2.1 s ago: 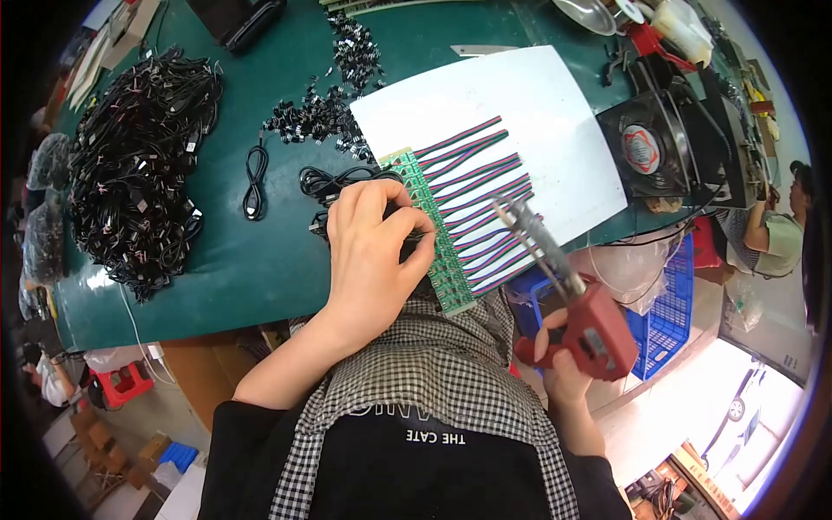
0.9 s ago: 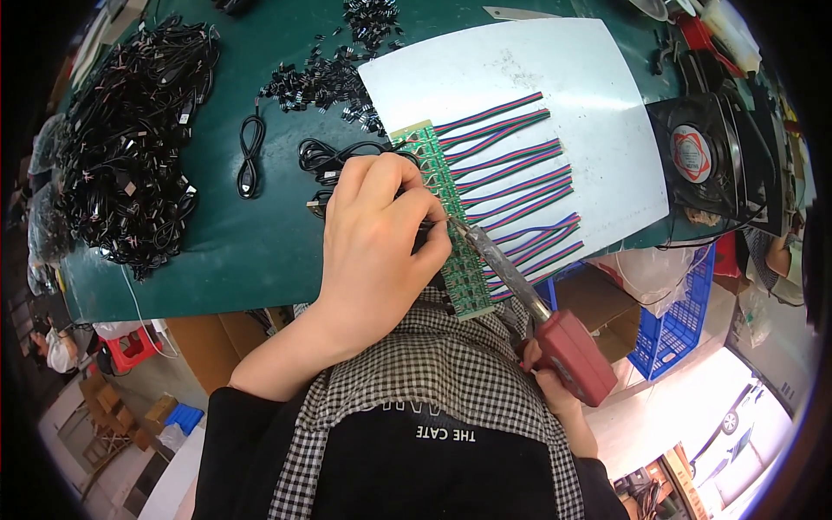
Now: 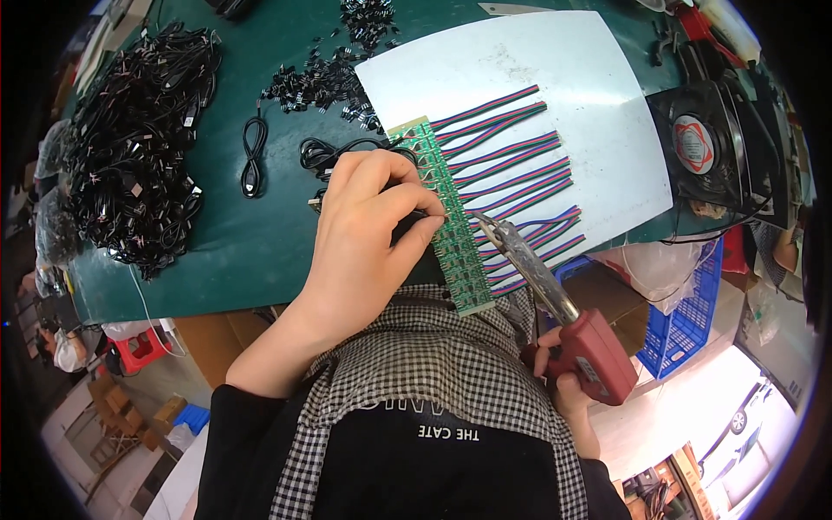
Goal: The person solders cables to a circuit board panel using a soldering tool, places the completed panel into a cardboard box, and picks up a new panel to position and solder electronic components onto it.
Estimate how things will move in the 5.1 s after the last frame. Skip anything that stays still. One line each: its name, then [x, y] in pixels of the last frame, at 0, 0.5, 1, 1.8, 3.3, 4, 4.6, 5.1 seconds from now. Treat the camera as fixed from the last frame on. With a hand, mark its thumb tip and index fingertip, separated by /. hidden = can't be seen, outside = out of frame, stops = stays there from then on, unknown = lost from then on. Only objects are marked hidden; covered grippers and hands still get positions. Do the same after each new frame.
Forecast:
red soldering gun: [582, 338] [572, 338] [572, 341] [606, 326] [604, 293] [572, 340] [580, 341] [584, 344]
coiled black USB cable: [406, 227] hidden hidden [371, 231] stops
coiled black USB cable: [254, 156] [254, 156] [254, 156] [258, 159] [412, 270] [430, 248] [334, 267] [416, 266]
left hand: [426, 224]/[423, 211] [426, 226]/[426, 215] [427, 226]/[427, 217] [259, 113]/[253, 110] [448, 263]/[443, 255] [438, 234]/[430, 232] [438, 231]/[430, 232] [439, 246]/[440, 241]
right hand: [556, 389]/[559, 320] [537, 386]/[545, 318] [529, 382]/[541, 333] [587, 375]/[575, 320] [542, 328]/[557, 292] [526, 379]/[546, 328] [539, 382]/[556, 320] [546, 391]/[563, 319]

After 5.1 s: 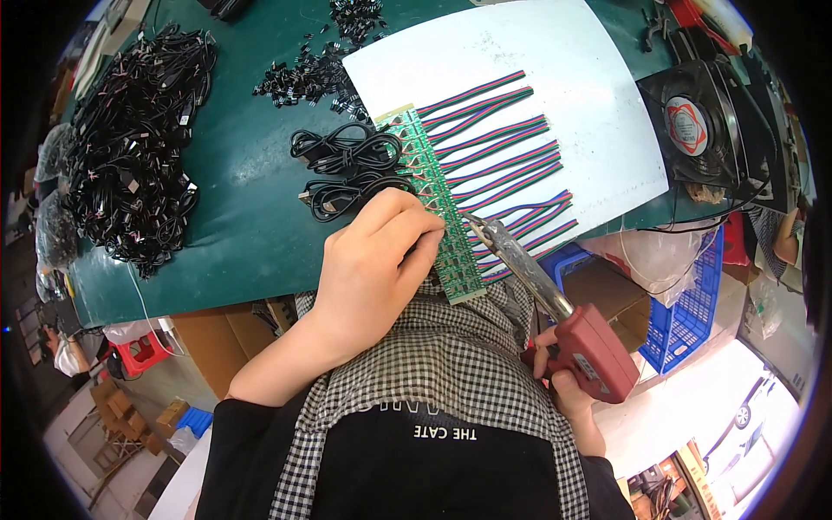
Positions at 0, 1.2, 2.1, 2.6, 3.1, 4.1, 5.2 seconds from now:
red soldering gun: [582, 334] [575, 333] [602, 326] [601, 279] [621, 278] [667, 307] hidden
coiled black USB cable: [407, 255] hidden hidden [386, 263] [386, 263] hidden hidden
coiled black USB cable: hidden hidden hidden hidden [189, 56] [445, 297] hidden
left hand: [430, 233]/[430, 227] [426, 230]/[428, 224] [441, 226]/[435, 224] [199, 92]/[180, 75] [211, 68]/[210, 67] [496, 313]/[514, 264] [543, 261]/[531, 237]
right hand: [544, 382]/[560, 309] [543, 381]/[551, 315] [571, 367]/[563, 323] [569, 314]/[591, 280] [598, 311]/[608, 270] [545, 342]/[597, 295] [293, 203]/[264, 102]

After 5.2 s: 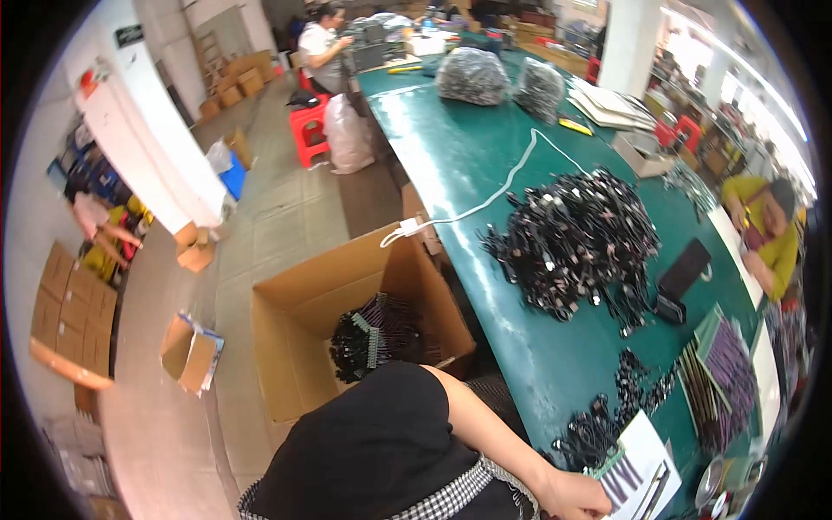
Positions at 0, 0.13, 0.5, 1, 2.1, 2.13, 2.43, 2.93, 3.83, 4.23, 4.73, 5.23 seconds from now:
left hand: outside/[586, 519] outside/[596, 514] [598, 504]/[599, 492] [598, 515]/[601, 507] [566, 481]/[575, 477] stops
right hand: [603, 426]/[650, 414] [590, 388]/[633, 368] [532, 353]/[563, 320] [549, 371]/[575, 346] outside outside outside outside outside outside outside outside

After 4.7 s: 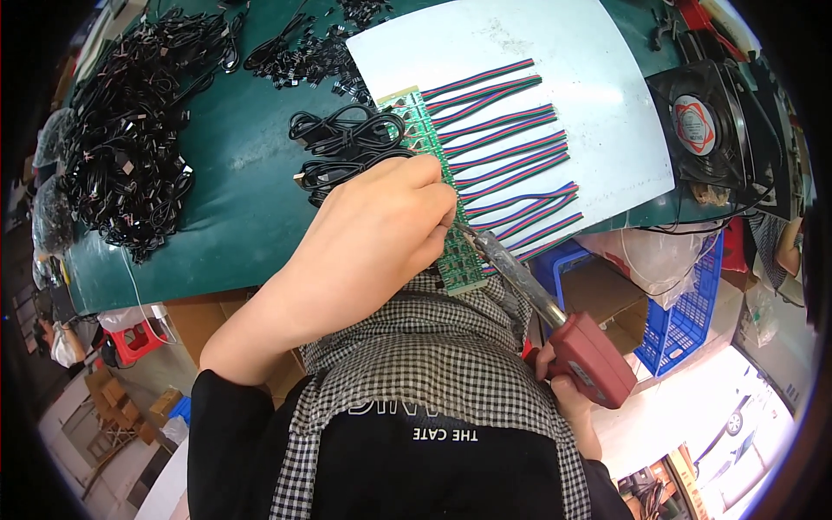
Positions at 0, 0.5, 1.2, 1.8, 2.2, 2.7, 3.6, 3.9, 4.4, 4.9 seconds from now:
red soldering gun: [581, 341] [587, 343] [613, 315] [623, 306] [605, 276] [624, 305] [583, 341] [582, 340] [589, 342] [592, 341]
coiled black USB cable: hidden hidden [206, 65] [381, 251] [476, 320] [411, 267] [432, 238] [431, 239] [433, 237] [419, 243]
left hand: [432, 227]/[432, 217] [432, 227]/[429, 217] [207, 81]/[200, 62] [450, 288]/[450, 273] [500, 329]/[506, 317] [436, 260]/[437, 251] [436, 238]/[428, 234] [434, 235]/[428, 232] stops
right hand: [528, 380]/[552, 333] [543, 381]/[552, 333] [588, 363]/[590, 310] [553, 346]/[577, 299] [523, 328]/[546, 281] [542, 347]/[567, 301] [537, 374]/[552, 329] [539, 382]/[552, 332] [540, 378]/[557, 332] [562, 387]/[561, 325]

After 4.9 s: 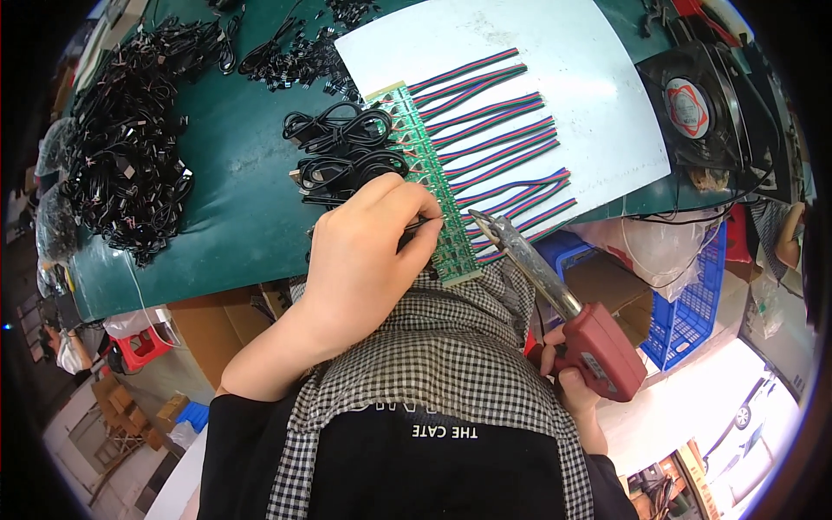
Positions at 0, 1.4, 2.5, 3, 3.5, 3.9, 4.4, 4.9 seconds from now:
red soldering gun: [593, 331] [605, 328] [618, 326] [617, 312] [621, 316] [605, 285] [589, 289] [588, 301]
coiled black USB cable: [410, 234] [419, 233] hidden [371, 258] stops
coiled black USB cable: [264, 51] [264, 51] [264, 51] [277, 44] [233, 84] [449, 298] [461, 304] [487, 318]
left hand: [427, 224]/[424, 220] [438, 230]/[439, 222] [435, 234]/[429, 227] [283, 2]/[274, 2] [264, 13]/[267, 5] [486, 313]/[491, 307] [496, 319]/[498, 317] [509, 320]/[511, 329]
right hand: [563, 379]/[561, 317] [580, 373]/[573, 310] [590, 368]/[578, 323] [598, 360]/[584, 310] [596, 362]/[587, 312] [518, 329]/[551, 267] [515, 317]/[546, 258] [519, 322]/[544, 270]

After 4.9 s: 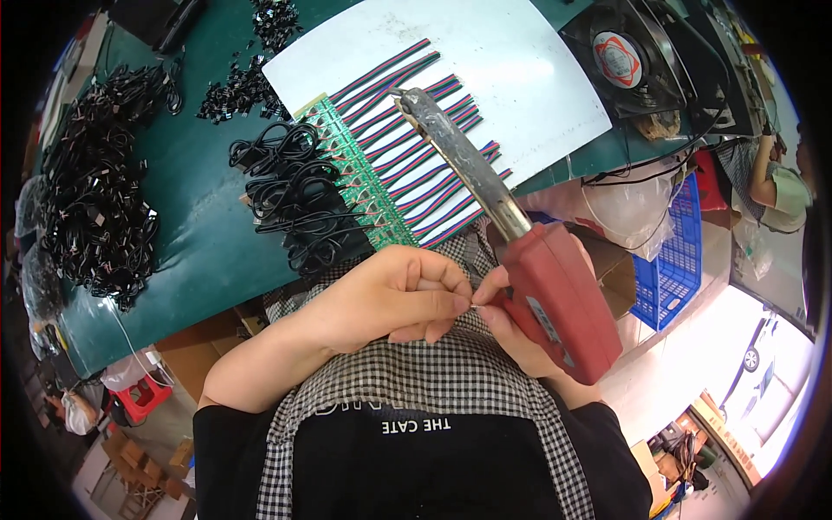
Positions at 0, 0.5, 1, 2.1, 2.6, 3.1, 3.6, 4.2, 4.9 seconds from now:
red soldering gun: [546, 270] [539, 263] [545, 234] [556, 317] [553, 320] [561, 317] [565, 316] [555, 319] [567, 320]
coiled black USB cable: [449, 305] [446, 303] [429, 305] [377, 244] [377, 243] [376, 243] [361, 251] hidden hidden
left hand: [464, 302]/[470, 311] [459, 304]/[459, 311] [463, 307]/[458, 296] [373, 236]/[369, 230] unknown
right hand: [478, 303]/[494, 248] [481, 302]/[519, 224] [477, 310]/[491, 242] [513, 357]/[528, 312] [512, 370]/[532, 310] [528, 366]/[537, 302] [544, 371]/[537, 297] [517, 366]/[529, 318] [535, 374]/[541, 301]

